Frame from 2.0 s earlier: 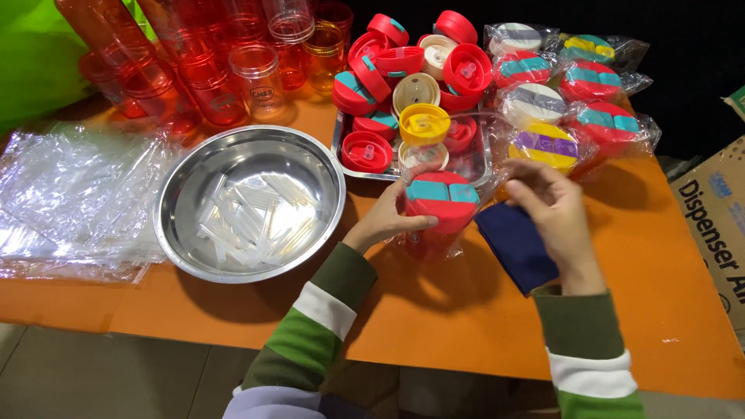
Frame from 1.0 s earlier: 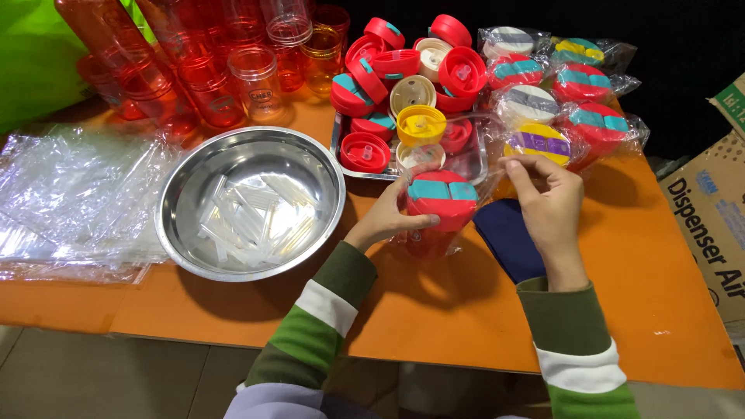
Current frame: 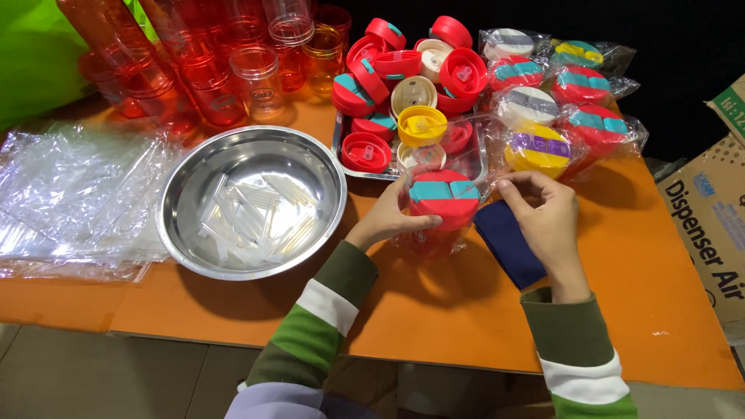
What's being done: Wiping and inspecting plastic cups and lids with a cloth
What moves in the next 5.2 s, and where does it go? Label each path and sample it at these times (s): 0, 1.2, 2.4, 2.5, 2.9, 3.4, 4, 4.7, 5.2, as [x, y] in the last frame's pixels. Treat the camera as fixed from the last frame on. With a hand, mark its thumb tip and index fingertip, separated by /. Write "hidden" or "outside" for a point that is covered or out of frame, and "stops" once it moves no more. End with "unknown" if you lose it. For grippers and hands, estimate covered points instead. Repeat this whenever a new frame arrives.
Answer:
left hand: [442, 226]/[438, 167] [444, 227]/[440, 168] [445, 231]/[446, 167] [443, 230]/[442, 161] [429, 204]/[427, 168] [421, 189]/[416, 186] [420, 189]/[423, 183] [420, 191]/[427, 183] [435, 191]/[435, 176]
right hand: [500, 182]/[500, 178] [514, 181]/[520, 161] [489, 202]/[501, 158] [475, 205]/[479, 179] [496, 200]/[499, 194] [502, 203]/[502, 187] [515, 211]/[514, 212] [518, 203]/[522, 208] [501, 199]/[505, 177]

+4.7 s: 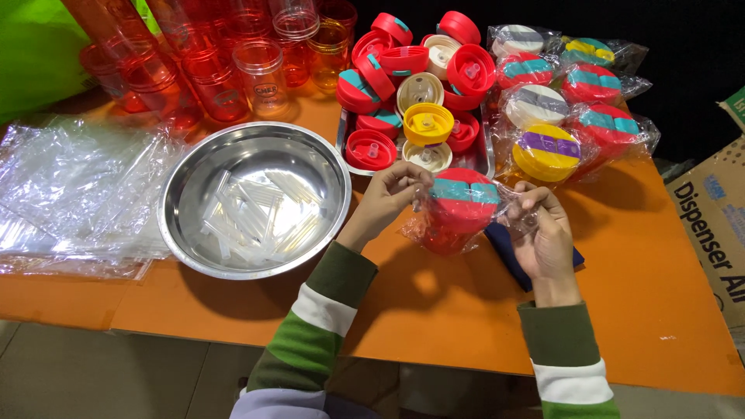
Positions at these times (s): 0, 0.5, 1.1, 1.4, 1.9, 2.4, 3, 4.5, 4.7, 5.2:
left hand: [424, 189]/[432, 180] [440, 189]/[440, 174] [420, 192]/[430, 186] [420, 194]/[429, 193] [428, 191]/[423, 198] [426, 198]/[429, 200] [419, 199]/[428, 212] [417, 225]/[405, 204] [416, 231]/[414, 219] [411, 239]/[410, 225]
right hand: [524, 203]/[528, 207] [507, 199]/[511, 175] [507, 203]/[504, 200] [510, 210]/[506, 206] [516, 222]/[511, 214] [519, 224]/[511, 215] [520, 221]/[517, 223] [510, 245]/[520, 194] [509, 245]/[513, 198] [495, 248]/[497, 212]

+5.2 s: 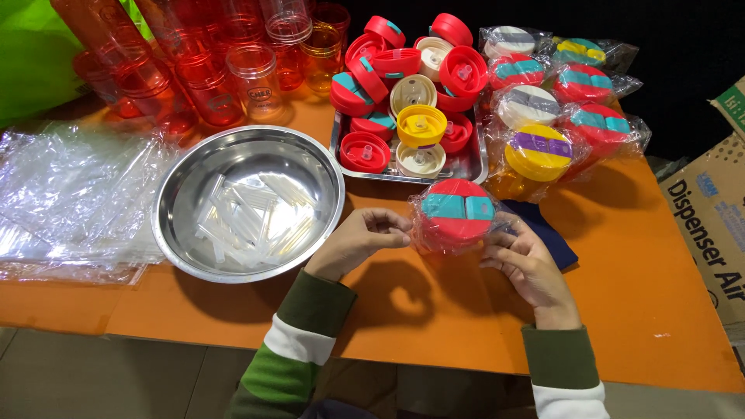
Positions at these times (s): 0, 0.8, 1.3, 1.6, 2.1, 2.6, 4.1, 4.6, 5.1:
left hand: [409, 243]/[408, 229] [403, 233]/[402, 223] [406, 217]/[407, 212] [408, 216]/[407, 213] [413, 214]/[410, 210] [412, 211]/[414, 200] [432, 234]/[422, 191] [415, 225]/[412, 189] [418, 231]/[411, 192]
right hand: [493, 250]/[495, 214] [492, 238]/[491, 229] [497, 221]/[491, 215] [492, 215]/[491, 215] [491, 215]/[499, 205] [487, 206]/[478, 203] [472, 217]/[467, 186] [479, 227]/[481, 189] [455, 234]/[492, 185]

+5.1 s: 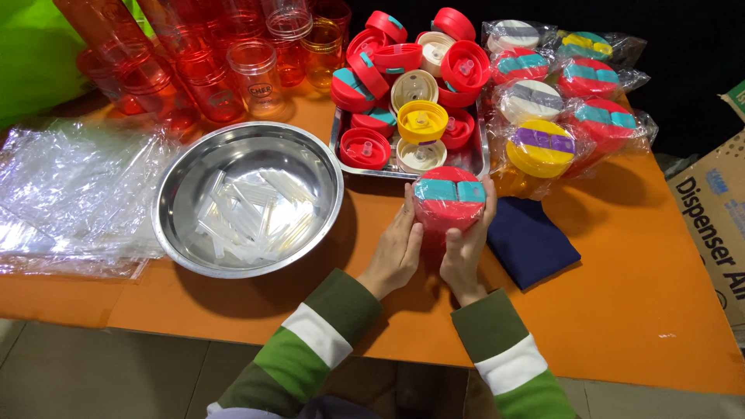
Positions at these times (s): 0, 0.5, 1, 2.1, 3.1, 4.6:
left hand: [417, 227]/[411, 187] [418, 219]/[414, 189] [410, 214]/[419, 196] [415, 205]/[427, 192] [408, 206]/[410, 228] [410, 205]/[412, 228]
right hand: [453, 229]/[490, 180] [425, 235]/[479, 185] [436, 225]/[477, 185] [484, 195]/[459, 195] [479, 194]/[463, 207] [481, 201]/[481, 196]

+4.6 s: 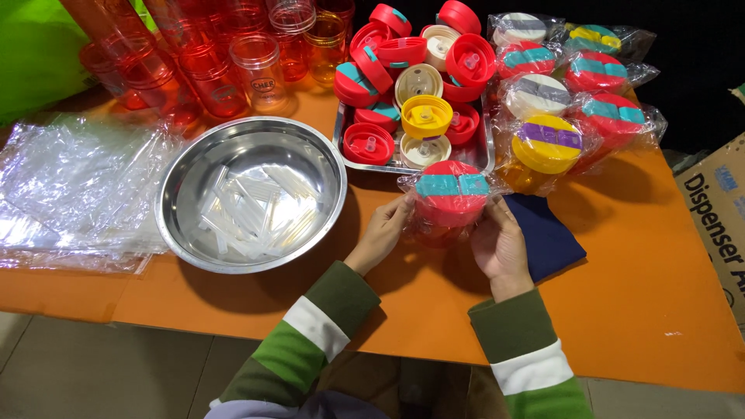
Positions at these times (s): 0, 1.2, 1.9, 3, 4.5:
red lidded cup in clear plastic bag: [449, 201] [449, 205] [558, 204] [619, 182] [657, 204]
left hand: [414, 200]/[417, 222] [414, 205]/[424, 181] [423, 213]/[415, 179] [416, 217]/[406, 191] [403, 83]/[374, 42]
right hand: [486, 196]/[487, 191] [460, 245]/[493, 197] [496, 204]/[565, 191] [580, 201]/[669, 209] [412, 121]/[414, 104]

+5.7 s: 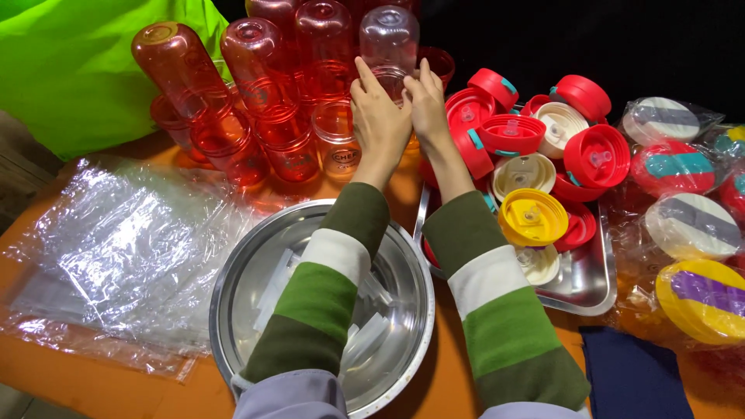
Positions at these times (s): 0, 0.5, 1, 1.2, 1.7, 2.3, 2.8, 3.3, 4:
clear plastic cup: [389, 49] [407, 93] [480, 278] [491, 320] [522, 354] [493, 325] [473, 309] [449, 298] [442, 307]
navy blue cloth: [634, 375] [634, 375] [634, 375] [634, 375] [577, 359] [576, 343] [582, 335] [574, 336] [542, 333]
left hand: [405, 86]/[354, 59] [423, 133]/[375, 98] [473, 270]/[413, 195] [488, 308]/[425, 234] [514, 328]/[487, 274] [481, 307]/[465, 268] [483, 318]/[438, 259] [462, 322]/[418, 255] [523, 391]/[511, 336]
right hand: [409, 76]/[425, 59] [427, 116]/[433, 98] [478, 243]/[483, 224] [480, 296]/[482, 273] [534, 313]/[559, 299] [544, 312]/[543, 291] [578, 302]/[574, 316] [571, 304]/[566, 305] [564, 314]/[552, 303]

